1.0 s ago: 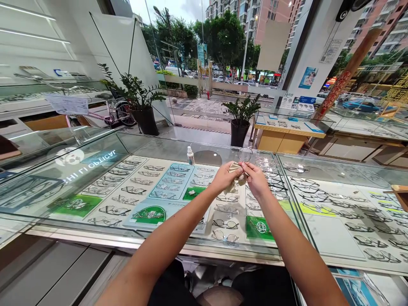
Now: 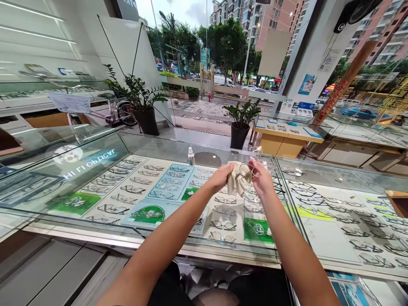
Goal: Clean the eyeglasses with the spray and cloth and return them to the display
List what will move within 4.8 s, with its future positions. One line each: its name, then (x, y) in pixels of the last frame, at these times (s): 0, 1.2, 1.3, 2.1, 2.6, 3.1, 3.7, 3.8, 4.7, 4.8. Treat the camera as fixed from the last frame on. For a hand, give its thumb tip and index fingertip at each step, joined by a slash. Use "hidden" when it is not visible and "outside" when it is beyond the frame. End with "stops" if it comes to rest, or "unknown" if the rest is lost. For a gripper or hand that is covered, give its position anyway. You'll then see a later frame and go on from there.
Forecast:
clear-framed eyeglasses: (251, 163) (233, 183) (233, 184) (233, 182) (235, 179) (237, 176) (239, 176) (239, 176) stops
beige cleaning cloth: (238, 178) (224, 194) (225, 190) (228, 184) (230, 181) (231, 179) (233, 179) (233, 179) (230, 181) (230, 181)
left hand: (237, 163)/(240, 168) (236, 177)/(233, 184) (235, 171)/(232, 179) unknown
right hand: (253, 161)/(251, 160) (242, 189)/(234, 186) (242, 183)/(239, 182) (238, 176)/(237, 176) (237, 180)/(237, 181) stops

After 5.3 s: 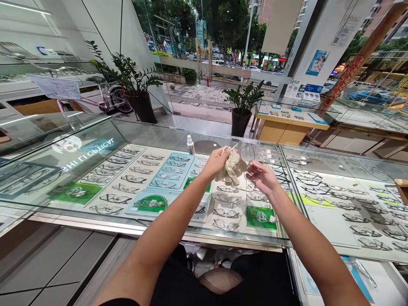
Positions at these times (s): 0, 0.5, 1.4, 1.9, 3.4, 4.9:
clear-framed eyeglasses: (248, 162) (258, 158) (268, 151) (257, 153) (241, 148) (258, 93)
beige cleaning cloth: (234, 167) (222, 169) (218, 172) stops
left hand: (234, 147)/(236, 154) (225, 149)/(227, 153) (217, 144)/(218, 140) (252, 171)/(253, 171) (233, 129)/(230, 131) (224, 93)/(224, 87)
right hand: (252, 163)/(252, 165) (262, 156)/(262, 157) (271, 152)/(272, 152) (264, 155)/(265, 155) (250, 165)/(246, 167) (294, 101)/(291, 95)

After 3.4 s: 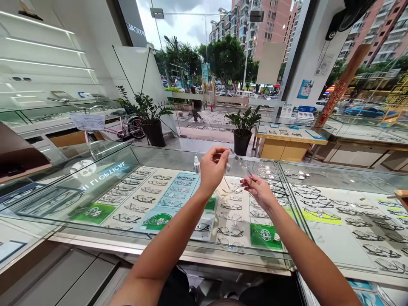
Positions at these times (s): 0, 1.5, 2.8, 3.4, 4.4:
clear-framed eyeglasses: (238, 165) (246, 126) (248, 129) stops
left hand: (230, 151)/(229, 152) (223, 127)/(222, 124) (225, 131)/(227, 126) (226, 132)/(228, 128) (227, 133)/(230, 128)
right hand: (247, 179)/(244, 181) (272, 130)/(269, 125) stops

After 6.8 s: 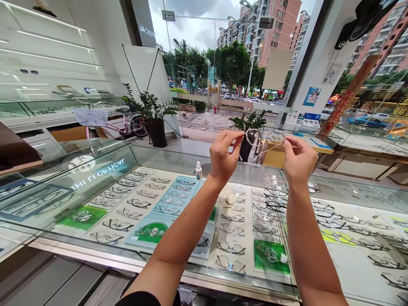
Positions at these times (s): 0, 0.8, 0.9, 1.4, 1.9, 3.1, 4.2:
clear-framed eyeglasses: (265, 138) (258, 136) (258, 135) (256, 135) (256, 134) (256, 136) (252, 149)
left hand: (241, 139)/(246, 135) (234, 134)/(236, 132) (235, 135)/(236, 132) (234, 134)/(235, 132) (234, 133)/(233, 130) (234, 129)/(231, 130) (248, 139)/(244, 139)
right hand: (287, 141)/(284, 137) (284, 140)/(279, 137) (284, 140)/(280, 137) (284, 140)/(279, 136) (283, 140)/(279, 135) (281, 137)/(277, 136) (262, 153)/(261, 151)

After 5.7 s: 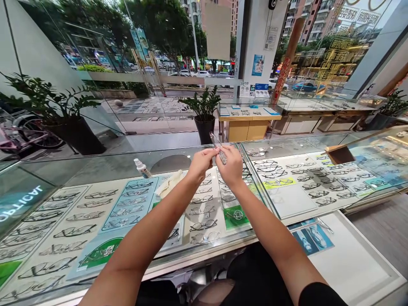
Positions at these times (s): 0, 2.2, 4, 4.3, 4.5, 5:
clear-framed eyeglasses: (219, 150) (267, 151) hidden hidden hidden hidden
black-framed eyeglasses: hidden hidden (263, 150) (266, 143) (262, 131) (197, 157)
left hand: (222, 148)/(219, 153) (262, 152)/(263, 150) (258, 151)/(259, 149) (262, 144)/(262, 143) (258, 131)/(257, 133) (197, 159)/(196, 161)

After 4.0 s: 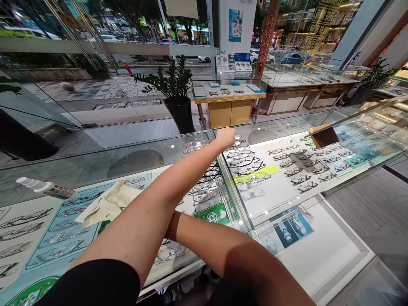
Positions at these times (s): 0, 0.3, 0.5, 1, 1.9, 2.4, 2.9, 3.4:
black-framed eyeglasses: (238, 140) (238, 133) (225, 119) (104, 177) (122, 194) (89, 187) (102, 188) (119, 194)
left hand: (231, 143)/(233, 140) (233, 134)/(234, 133) (219, 120)/(219, 122) (96, 182)/(108, 180) (118, 202)/(129, 198) (76, 192)/(91, 190) (99, 198)/(109, 195) (116, 202)/(123, 203)

